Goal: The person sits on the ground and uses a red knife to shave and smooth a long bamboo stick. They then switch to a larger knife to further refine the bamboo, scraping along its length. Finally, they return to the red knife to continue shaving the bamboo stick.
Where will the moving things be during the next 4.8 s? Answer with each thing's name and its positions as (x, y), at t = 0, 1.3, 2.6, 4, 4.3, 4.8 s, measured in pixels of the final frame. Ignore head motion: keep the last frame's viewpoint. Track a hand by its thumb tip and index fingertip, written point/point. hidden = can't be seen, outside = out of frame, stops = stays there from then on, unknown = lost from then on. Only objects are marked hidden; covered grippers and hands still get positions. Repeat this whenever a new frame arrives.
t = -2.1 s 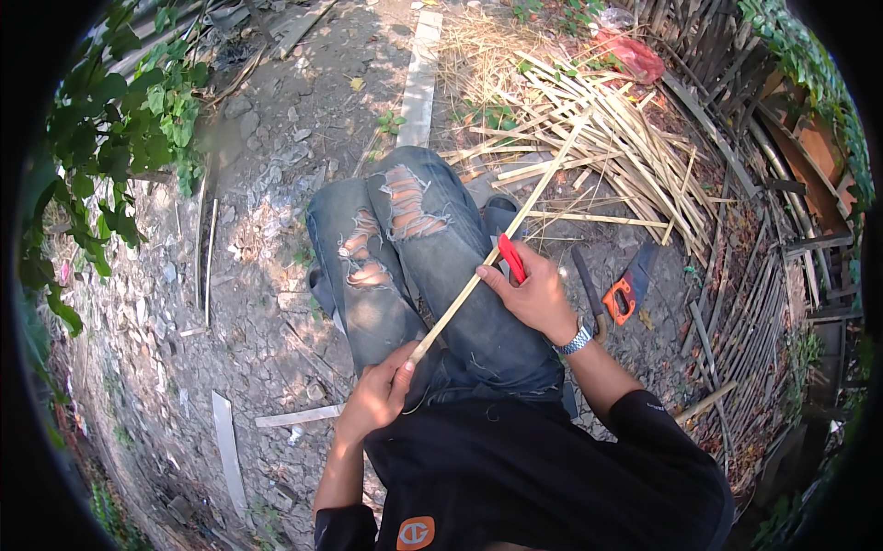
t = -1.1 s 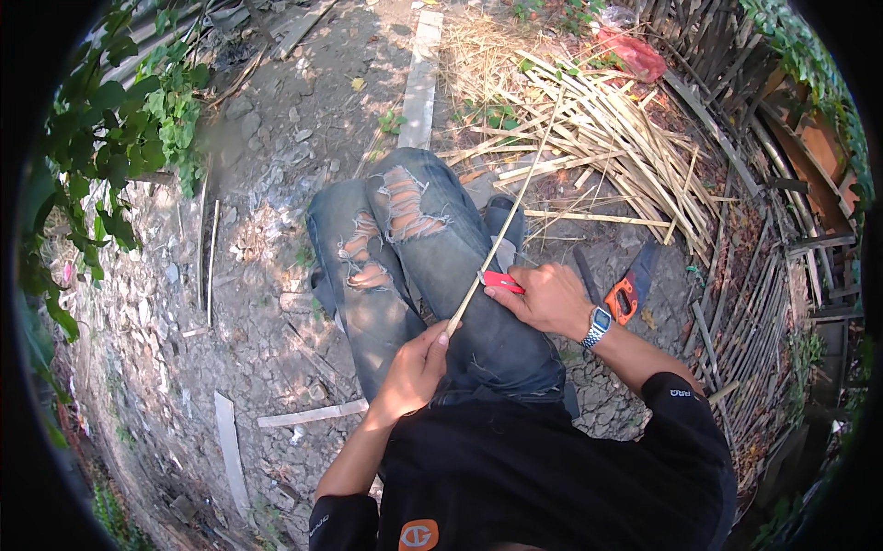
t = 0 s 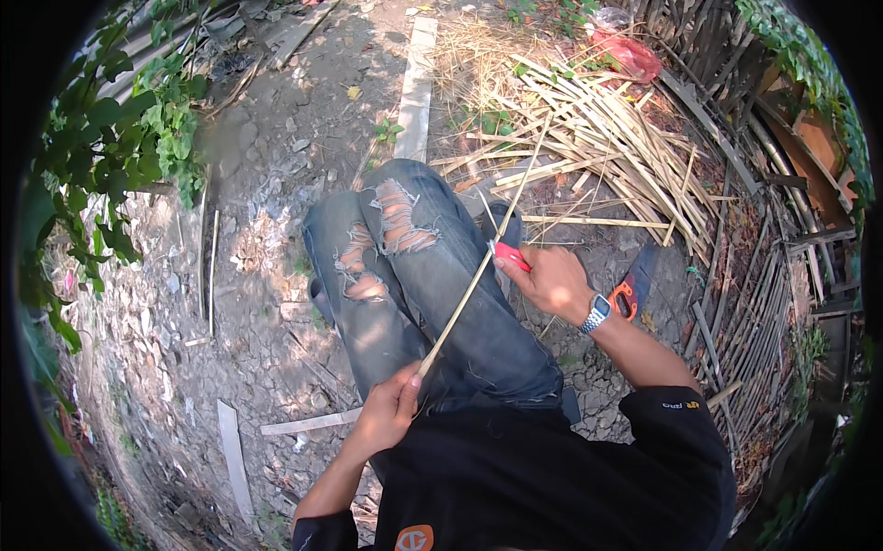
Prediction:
long pale bamboo strip: (491, 251) (490, 272) (487, 275) (496, 278) (499, 273) (518, 232)
red utility knife: (512, 256) (562, 214) (529, 243) (622, 188) (595, 202) (514, 284)
left hand: (418, 381)/(427, 363) (387, 404)/(395, 387) (380, 400)/(391, 387) (375, 399)/(374, 392) (384, 395)/(382, 390) (443, 356)/(437, 339)
right hand: (500, 269)/(528, 275) (553, 211)/(572, 238) (524, 241)/(550, 251) (595, 188)/(592, 193) (569, 204)/(566, 211) (503, 293)/(521, 291)

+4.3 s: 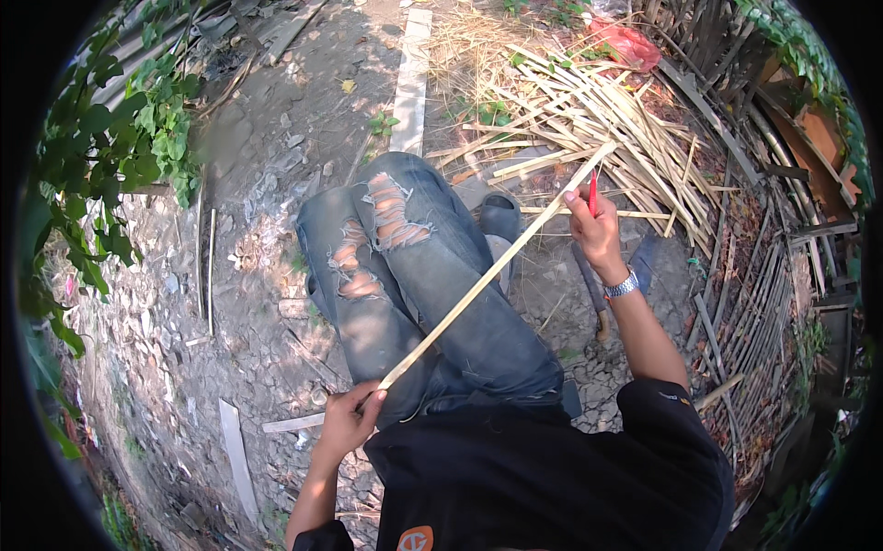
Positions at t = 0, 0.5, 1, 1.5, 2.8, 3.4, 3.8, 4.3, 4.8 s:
long pale bamboo strip: (497, 267) (515, 226) (515, 218) (519, 222) (502, 261) (492, 271) (486, 279) stops
red utility knife: (593, 194) (511, 278) (490, 316) (502, 306) (598, 180) (630, 191) (609, 178) (609, 180) (614, 163)
left hand: (381, 393)/(380, 388) (439, 353)/(434, 336) (452, 342)/(446, 326) (454, 348)/(447, 330) (407, 383)/(404, 364) (385, 388)/(381, 372) stops
right hand: (567, 196)/(563, 203) (500, 288)/(519, 286) (481, 325)/(513, 322) (495, 314)/(528, 316) (592, 176)/(599, 208) (596, 185)/(607, 180) (584, 191)/(588, 181) (582, 194)/(584, 190) (588, 167)/(590, 170)

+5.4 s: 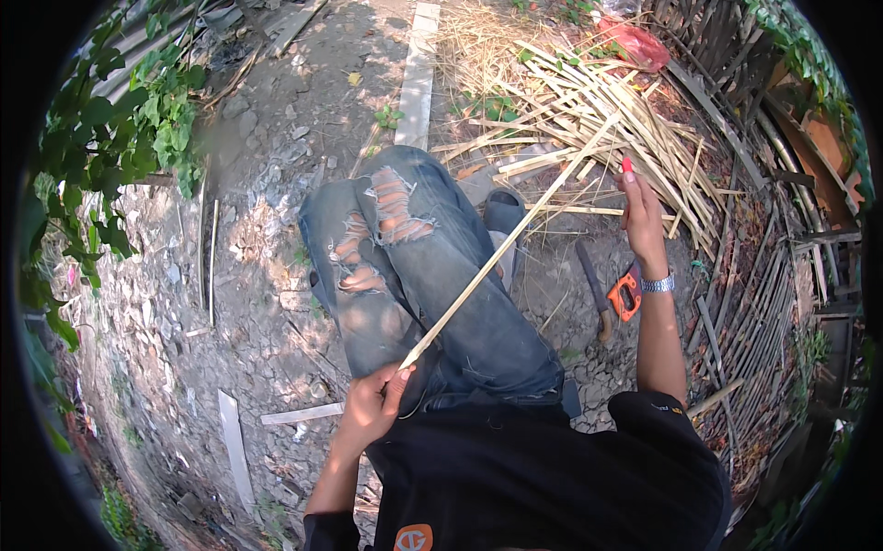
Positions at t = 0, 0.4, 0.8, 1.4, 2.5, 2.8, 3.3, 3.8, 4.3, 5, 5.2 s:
long pale bamboo strip: (508, 242) (534, 207) (519, 224) (494, 266) (263, 210) (219, 269) (248, 253) stops
red utility knife: (628, 169) (504, 295) (524, 247) (577, 224) (630, 210) (595, 211) (568, 163) (588, 172) (661, 131) (439, 116) (319, 215)
rough tan bamboo strip: hidden hidden hidden hidden hidden hidden hidden hidden (640, 87) (431, 3) (307, 122)
left hand: (405, 373)/(407, 366) (452, 332)/(453, 340) (440, 347)/(435, 356) (387, 389)/(386, 392) (274, 359)/(290, 358) (257, 368)/(257, 370) (316, 378)/(306, 365) (315, 371)/(309, 359) (314, 317)/(309, 300) (316, 188)/(284, 135) (335, 153)/(323, 96)
right hand: (629, 176)/(619, 182) (496, 304)/(520, 304) (516, 252)/(537, 256) (565, 223)/(576, 239) (620, 206)/(624, 226) (584, 215)/(589, 223) (553, 172)/(567, 169) (576, 159)/(571, 160) (671, 110)/(668, 110) (374, 69)/(355, 138) (254, 229)/(289, 296)

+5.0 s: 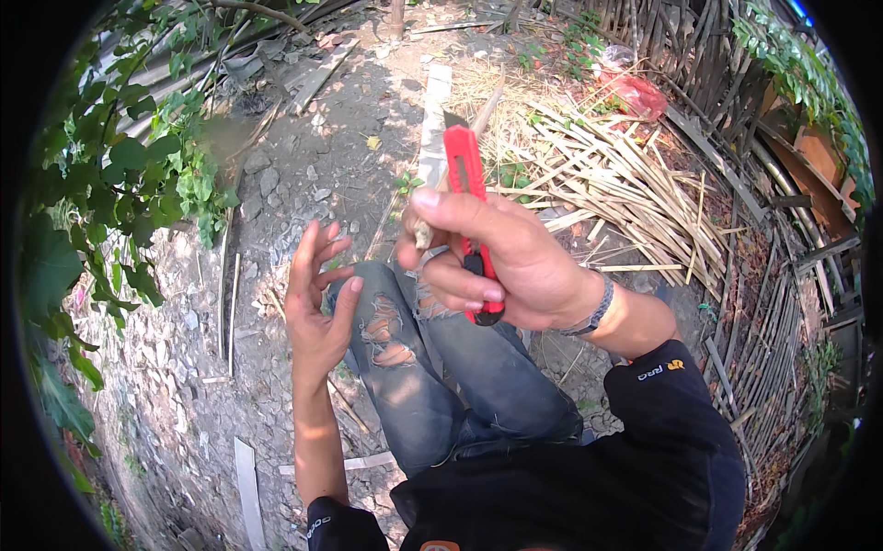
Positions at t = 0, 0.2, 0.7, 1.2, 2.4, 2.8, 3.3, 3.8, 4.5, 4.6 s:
red utility knife: (470, 214) (361, 301) (596, 300) (576, 385) hidden hidden hidden hidden hidden hidden
rough tan bamboo strip: (476, 127) (356, 224) (333, 245) (352, 229) (333, 205) (344, 228) (337, 214) (334, 214) (330, 231) (333, 237)
machete with wooden handle: hidden hidden hidden (600, 336) (417, 262) (430, 240) (408, 286) (429, 306) (438, 211) (577, 131)
left hand: (356, 276)/(323, 224) (374, 245)/(363, 193) (321, 234)/(315, 233) (339, 188)/(330, 194) (260, 150)/(313, 180) (276, 151)/(331, 182) (259, 138)/(303, 161) (254, 140)/(298, 170) (255, 163)/(306, 190) (263, 168)/(312, 191)
right hand: (428, 192)/(413, 254) (327, 334)/(356, 386) (584, 302)/(587, 303) (601, 391)/(624, 374) (426, 308)/(430, 305) (441, 310)/(437, 293) (425, 323)/(438, 335) (449, 313)/(453, 345) (467, 256)/(453, 301) (545, 239)/(490, 274)

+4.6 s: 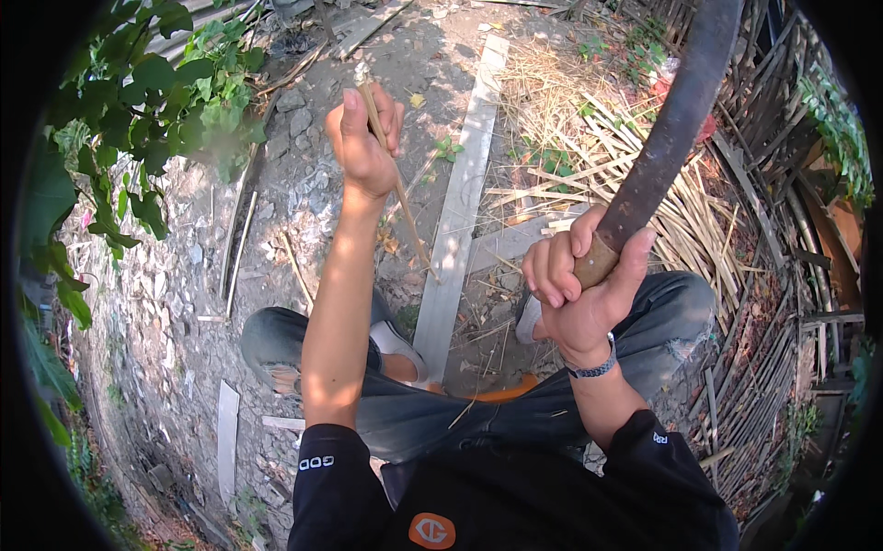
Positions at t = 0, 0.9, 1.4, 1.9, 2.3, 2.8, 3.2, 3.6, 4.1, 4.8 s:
rough tan bamboo strip: (399, 186) (414, 178) (409, 192) (382, 136) (399, 180) (416, 185) (417, 186) (396, 181) (395, 205) (401, 225)
machete with wooden handle: (665, 145) (453, 280) (446, 291) (471, 237) (700, 149) (495, 202) (467, 304) (625, 124) (434, 270) (499, 192)
left hand: (336, 90)/(382, 130) (358, 81)/(403, 125) (376, 99)/(400, 133) (269, 63)/(343, 104) (338, 92)/(372, 132) (368, 80)/(394, 127) (377, 80)/(402, 123) (347, 92)/(377, 134) (326, 100)/(363, 144) (331, 104)/(369, 148)
right hand: (627, 245)/(561, 266) (467, 323)/(482, 337) (450, 348)/(461, 353) (492, 280)/(504, 294) (609, 236)/(597, 270) (501, 254)/(522, 268) (464, 332)/(478, 337) (560, 204)/(553, 235) (449, 311)/(458, 339) (484, 272)/(492, 287)

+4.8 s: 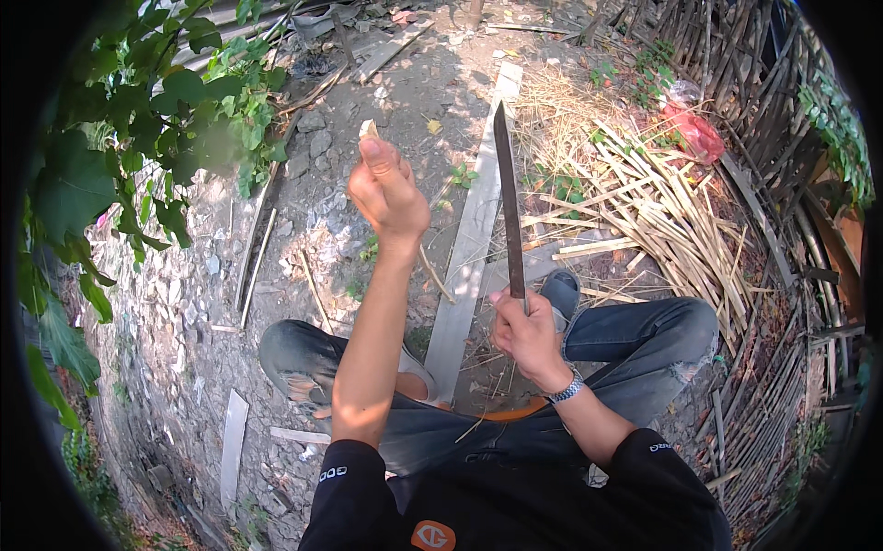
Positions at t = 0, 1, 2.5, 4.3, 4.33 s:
rough tan bamboo strip: (419, 251) (410, 249) (403, 208) (431, 203) (434, 202)
machete with wooden handle: (510, 220) (482, 313) (537, 296) (594, 175) (588, 209)
left hand: (358, 137)/(391, 178) (323, 161)/(364, 182) (331, 139)/(377, 161) (382, 131)/(410, 143) (388, 129)/(413, 142)
right hand: (495, 296)/(503, 311) (482, 364)/(491, 371) (551, 319)/(566, 334) (550, 269)/(508, 288) (523, 287)/(494, 303)

